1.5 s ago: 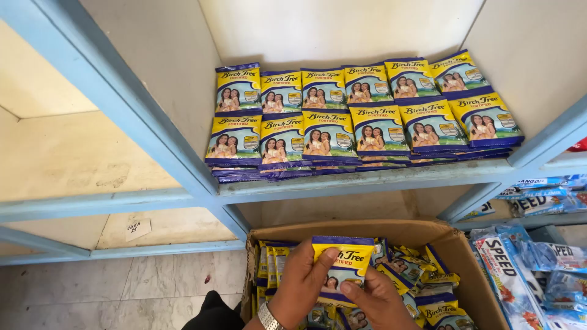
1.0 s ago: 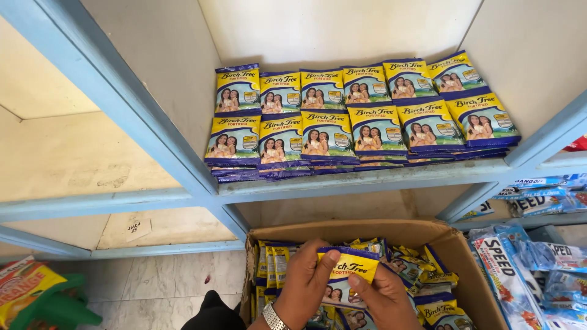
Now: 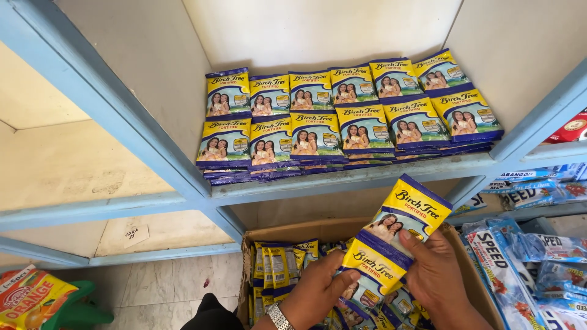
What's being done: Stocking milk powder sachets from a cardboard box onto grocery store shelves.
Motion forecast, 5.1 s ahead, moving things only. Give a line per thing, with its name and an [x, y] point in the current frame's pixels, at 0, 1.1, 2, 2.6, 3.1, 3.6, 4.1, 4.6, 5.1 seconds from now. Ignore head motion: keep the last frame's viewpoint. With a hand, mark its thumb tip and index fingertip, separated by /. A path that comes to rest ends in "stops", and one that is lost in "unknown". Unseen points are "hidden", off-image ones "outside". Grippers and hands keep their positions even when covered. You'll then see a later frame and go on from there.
yellow Birch Tree twin milk sachet: [388, 248] [374, 181] [287, 115] [282, 131] [264, 115] stops
yellow Birch Tree twin milk sachet: hidden hidden hidden hidden hidden hidden hidden [406, 211] [366, 238]
left hand: [356, 272]/[347, 274] [327, 221]/[331, 211] [278, 160]/[277, 152] [277, 164]/[273, 150] [255, 163]/[259, 152] [315, 218]/[323, 206] [339, 238]/[337, 235] [346, 233]/[347, 225] [350, 237]/[357, 228]
right hand: [405, 232]/[404, 220] [398, 183]/[398, 172] [303, 100]/[306, 90] [260, 117]/[271, 96] [266, 90]/[268, 74] [389, 253]/[398, 238] [398, 272]/[419, 248] [418, 238]/[441, 204] [382, 236]/[396, 187]

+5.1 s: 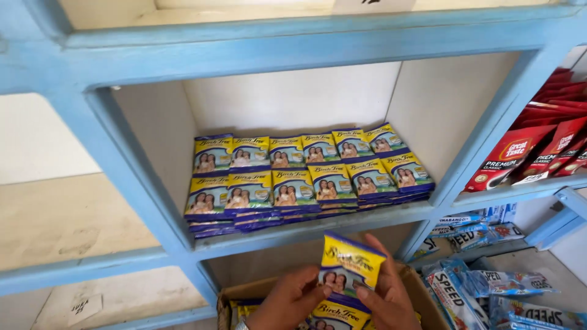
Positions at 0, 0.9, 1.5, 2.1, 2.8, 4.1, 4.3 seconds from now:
yellow Birch Tree twin milk sachet: [345, 291] [349, 297] [341, 290] [351, 296] [326, 297] [364, 232] [343, 204]
left hand: [330, 291]/[336, 281] [338, 291]/[339, 282] [328, 275]/[326, 278] [336, 286]/[330, 286] [305, 263]/[305, 269] [326, 288]/[327, 265] [309, 262]/[307, 234]
right hand: [360, 288]/[368, 238] [359, 284]/[353, 275] [342, 300]/[334, 281] [363, 287]/[356, 275] [327, 326]/[316, 310] [379, 226]/[373, 213] [363, 190]/[359, 186]

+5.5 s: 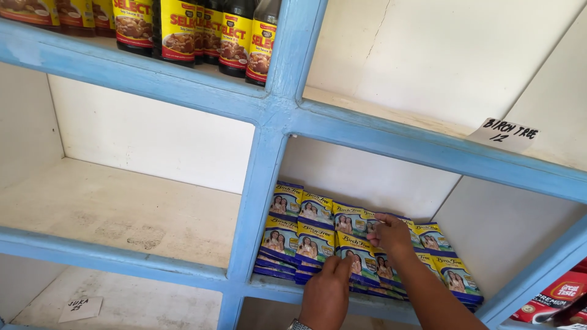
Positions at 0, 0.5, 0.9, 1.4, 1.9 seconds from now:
yellow Birch Tree twin milk sachet: [353, 238] [349, 234] [343, 231] stops
left hand: [345, 278]/[351, 257] [346, 272]/[348, 261] [350, 274]/[355, 265] outside outside
right hand: [374, 226]/[372, 220] [336, 221]/[342, 208] [347, 217]/[346, 212] outside outside

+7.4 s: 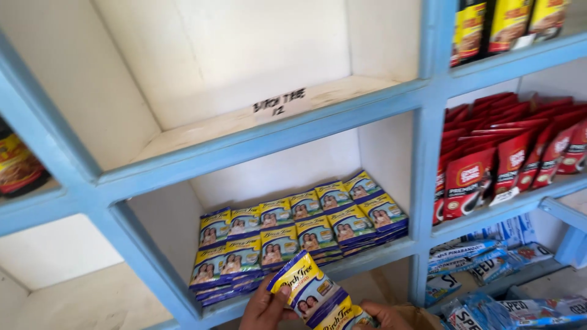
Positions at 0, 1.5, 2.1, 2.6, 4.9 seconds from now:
yellow Birch Tree twin milk sachet: [323, 303] [348, 209] [353, 201] [369, 196] [330, 206]
left hand: [286, 282]/[290, 272] [322, 186]/[323, 182] [330, 177]/[332, 174] [361, 188]/[364, 175] outside
right hand: [357, 322]/[348, 314] [373, 240]/[370, 241] [373, 233]/[372, 233] [377, 237]/[393, 230] outside

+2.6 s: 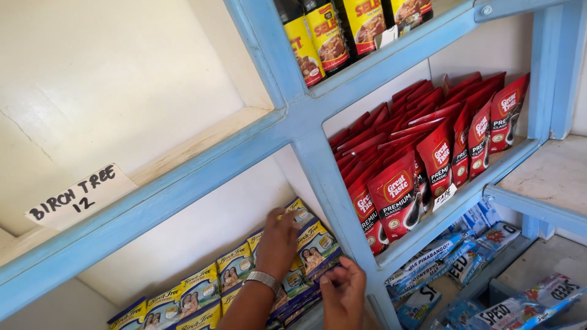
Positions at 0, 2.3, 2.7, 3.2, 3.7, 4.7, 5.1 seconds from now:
yellow Birch Tree twin milk sachet: [307, 231] [288, 242] stops
left hand: [292, 227]/[293, 211] outside outside outside outside outside outside
right hand: [325, 279]/[343, 263] outside outside outside outside outside outside

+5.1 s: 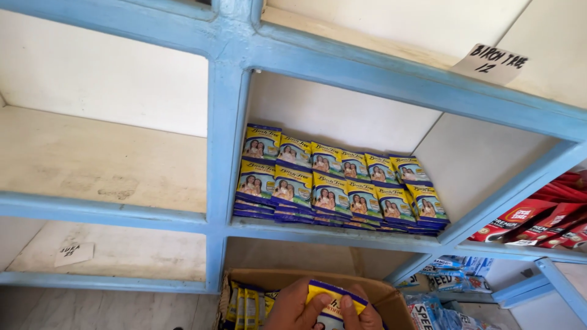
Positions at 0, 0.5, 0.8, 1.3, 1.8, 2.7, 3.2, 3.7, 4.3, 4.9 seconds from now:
yellow Birch Tree twin milk sachet: [332, 309] [333, 305] [333, 307] [304, 312] [299, 304] [351, 274] [365, 280] [369, 242] [393, 222] [401, 173]
left hand: [327, 296]/[327, 289] [325, 288]/[322, 284] [325, 285]/[320, 287] [290, 265]/[301, 280] [284, 254]/[292, 271] [316, 295]/[317, 283] unknown
right hand: [346, 300]/[339, 294] [365, 285]/[342, 283] [353, 290]/[340, 285] [316, 318]/[309, 303] [306, 317]/[297, 296] [377, 269]/[376, 260] [391, 271]/[385, 261] [402, 237]/[397, 239] [431, 207]/[426, 211] [417, 156]/[413, 155]

